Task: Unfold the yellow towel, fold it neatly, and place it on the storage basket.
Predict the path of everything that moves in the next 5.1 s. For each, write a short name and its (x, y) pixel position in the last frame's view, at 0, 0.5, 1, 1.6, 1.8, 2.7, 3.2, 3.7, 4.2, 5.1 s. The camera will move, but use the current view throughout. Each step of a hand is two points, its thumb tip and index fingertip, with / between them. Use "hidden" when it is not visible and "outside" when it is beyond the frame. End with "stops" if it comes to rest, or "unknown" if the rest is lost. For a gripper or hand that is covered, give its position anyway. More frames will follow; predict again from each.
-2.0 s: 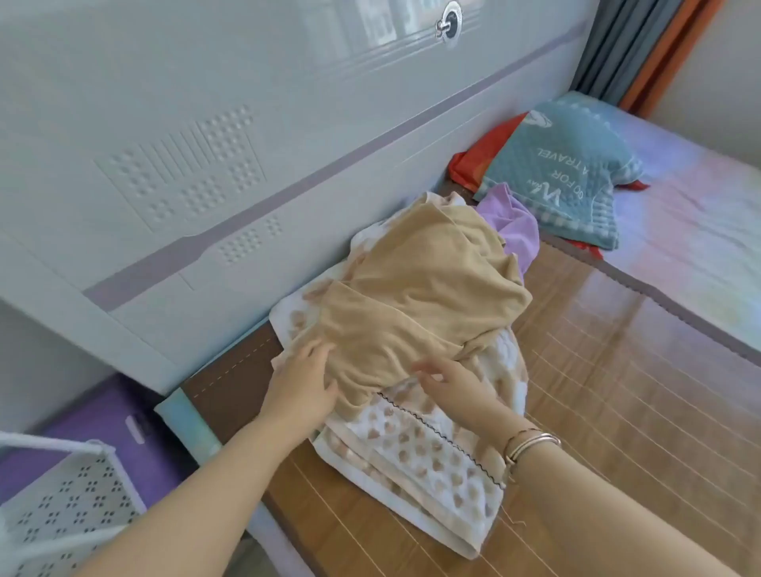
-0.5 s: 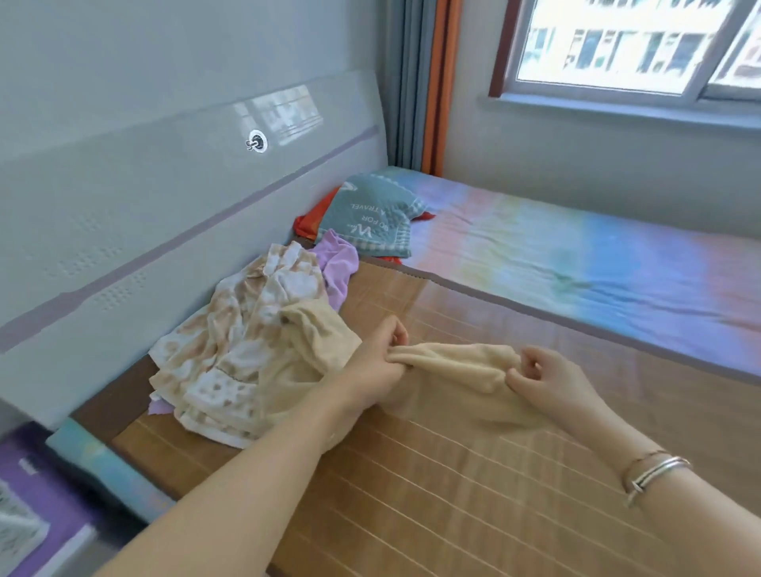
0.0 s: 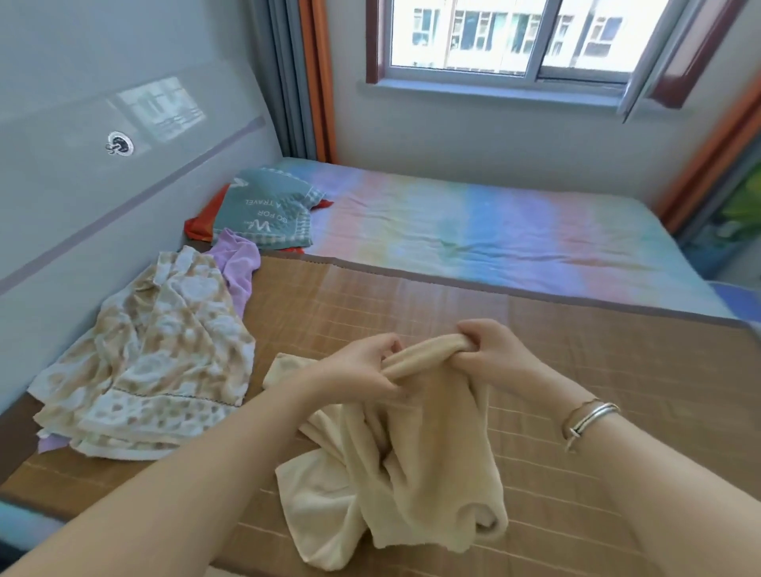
yellow towel: (404, 452) (349, 369) (489, 310) (466, 415) (459, 398) (474, 182) (431, 342) (420, 402) (414, 406) (376, 389)
left hand: (407, 393)/(409, 374) (352, 246)/(371, 254) (411, 155)/(409, 166) (331, 316)/(345, 319) (337, 307)/(340, 317) (353, 168)/(365, 158) (323, 402)/(327, 407) (302, 513)/(303, 520) (271, 445)/(262, 437) (298, 400)/(304, 401)
right hand: (452, 356)/(464, 355) (452, 401)/(446, 395) (658, 163)/(700, 175) (591, 383)/(583, 382) (561, 368)/(551, 382) (603, 178)/(590, 150) (526, 411)/(519, 403) (518, 528)/(518, 535) (413, 457)/(416, 462) (308, 383)/(311, 390)

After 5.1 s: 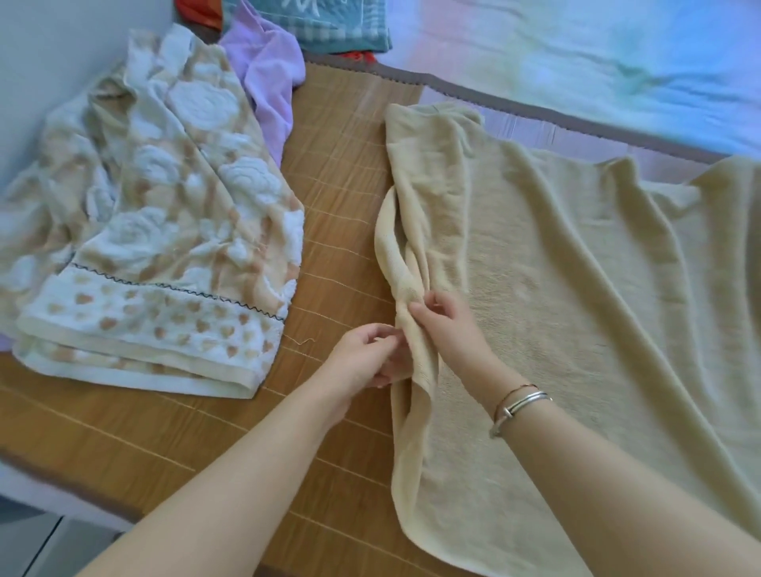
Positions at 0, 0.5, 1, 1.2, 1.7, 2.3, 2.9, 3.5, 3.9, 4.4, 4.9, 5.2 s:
yellow towel: (571, 339) (636, 372) (497, 320) (458, 303) (402, 328) (441, 317) (382, 262) (378, 251) (343, 268) (462, 310) (462, 310) (530, 320)
left hand: (396, 332)/(404, 333) (501, 338)/(497, 316) (280, 289)/(297, 260) (212, 291)/(234, 253) (211, 279)/(204, 258) (310, 234)/(307, 227) (222, 165)/(216, 168) (166, 301)/(171, 307) (60, 316)/(56, 318) (325, 341)/(330, 303) (571, 403)/(580, 373) (691, 434)/(706, 414)
right hand: (416, 304)/(423, 319) (553, 387)/(549, 374) (382, 243)/(361, 231) (325, 235)/(316, 224) (313, 219)/(319, 219) (361, 189)/(393, 176) (290, 80)/(289, 79) (266, 197)/(256, 186) (213, 254)/(211, 236) (472, 331)/(463, 306) outside outside

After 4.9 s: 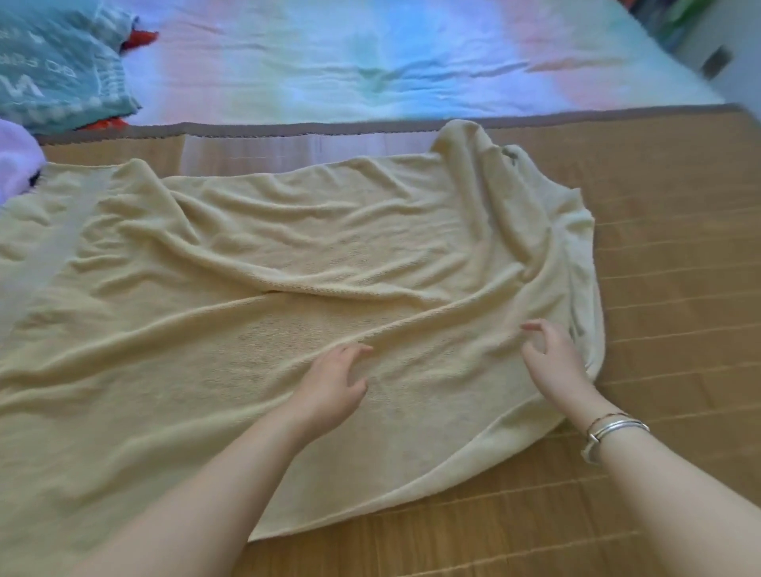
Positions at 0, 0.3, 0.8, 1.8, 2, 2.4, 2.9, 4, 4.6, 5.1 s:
yellow towel: (291, 327) (337, 313) (474, 279) (589, 274) (569, 278) (693, 263) outside outside (750, 257) (709, 253)
left hand: (369, 372)/(375, 342) (459, 353)/(469, 331) (607, 303)/(603, 281) (630, 303)/(627, 272) (609, 284)/(588, 291) (714, 240)/(674, 265) outside (741, 242)/(734, 214) (713, 199)/(660, 201) (665, 225)/(659, 222)
right hand: (529, 344)/(522, 324) (603, 339)/(597, 327) (622, 269)/(623, 270) (732, 279)/(733, 286) (694, 297)/(686, 296) outside outside outside (759, 265)/(750, 251) (716, 222)/(717, 256)

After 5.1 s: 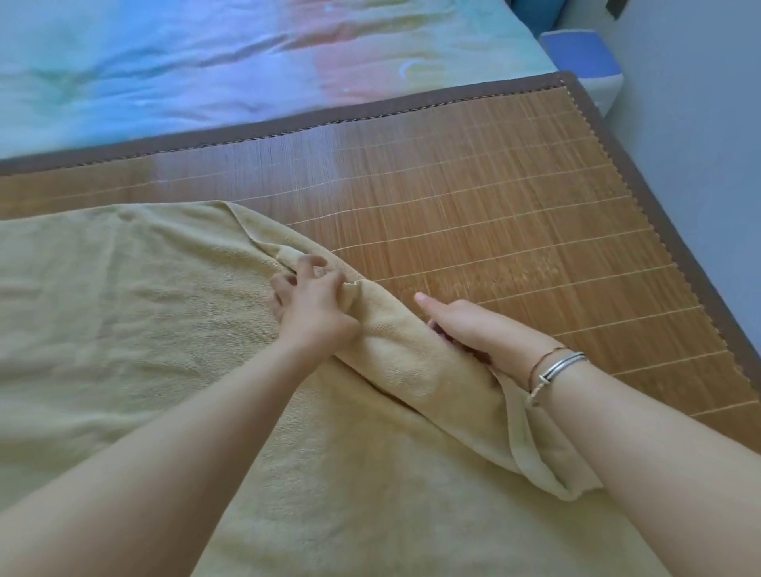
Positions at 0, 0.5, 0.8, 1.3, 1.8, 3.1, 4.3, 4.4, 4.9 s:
yellow towel: (309, 399) (333, 365) (408, 317) (438, 323) (438, 323) outside outside outside hidden
left hand: (353, 305)/(352, 297) (356, 258)/(355, 272) (436, 186)/(412, 144) (458, 271)/(453, 236) (450, 235)/(439, 206) outside outside outside outside
right hand: (416, 300)/(426, 350) (475, 285)/(473, 302) (551, 174)/(567, 134) (495, 226)/(493, 206) (507, 230)/(500, 182) outside outside outside outside

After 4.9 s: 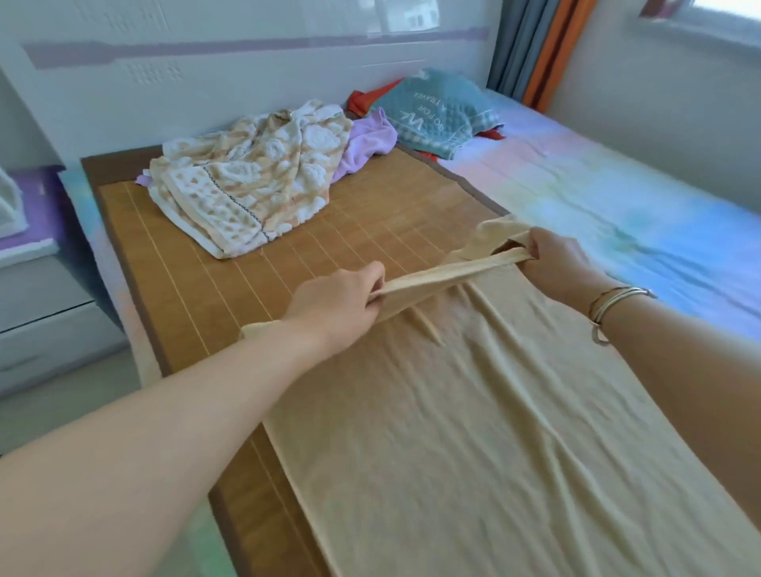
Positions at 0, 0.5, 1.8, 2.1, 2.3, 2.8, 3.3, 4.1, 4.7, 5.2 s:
yellow towel: (487, 416) outside outside outside outside outside hidden outside outside outside
left hand: (385, 290)/(379, 293) outside unknown
right hand: (522, 256)/(534, 261) outside outside outside unknown

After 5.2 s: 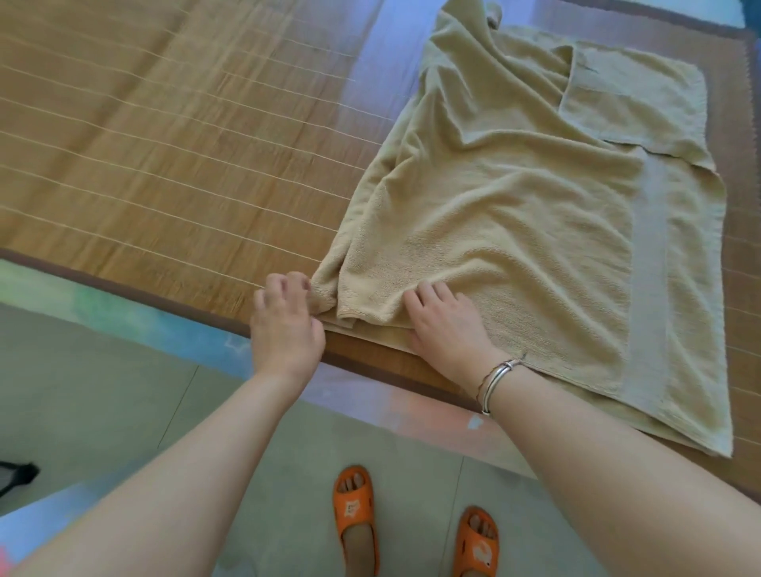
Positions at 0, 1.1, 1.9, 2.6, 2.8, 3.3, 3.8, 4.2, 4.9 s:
yellow towel: (535, 232) (513, 234) (494, 220) (487, 225) (492, 223) (517, 228) (533, 229) (533, 230) (513, 232)
left hand: (306, 317)/(304, 293) (266, 301)/(271, 282) (237, 291)/(224, 275) (193, 300)/(190, 287) (214, 323)/(257, 267) (456, 318)/(457, 309) (490, 367)/(490, 319) (460, 381)/(487, 369) (345, 179)/(350, 178)
right hand: (422, 327)/(417, 308) (412, 350)/(412, 337) (374, 342)/(383, 318) (395, 360)/(388, 352) (389, 358)/(394, 355) (629, 370)/(650, 370) (681, 411)/(704, 426) (725, 425)/(743, 424) (503, 226)/(490, 224)

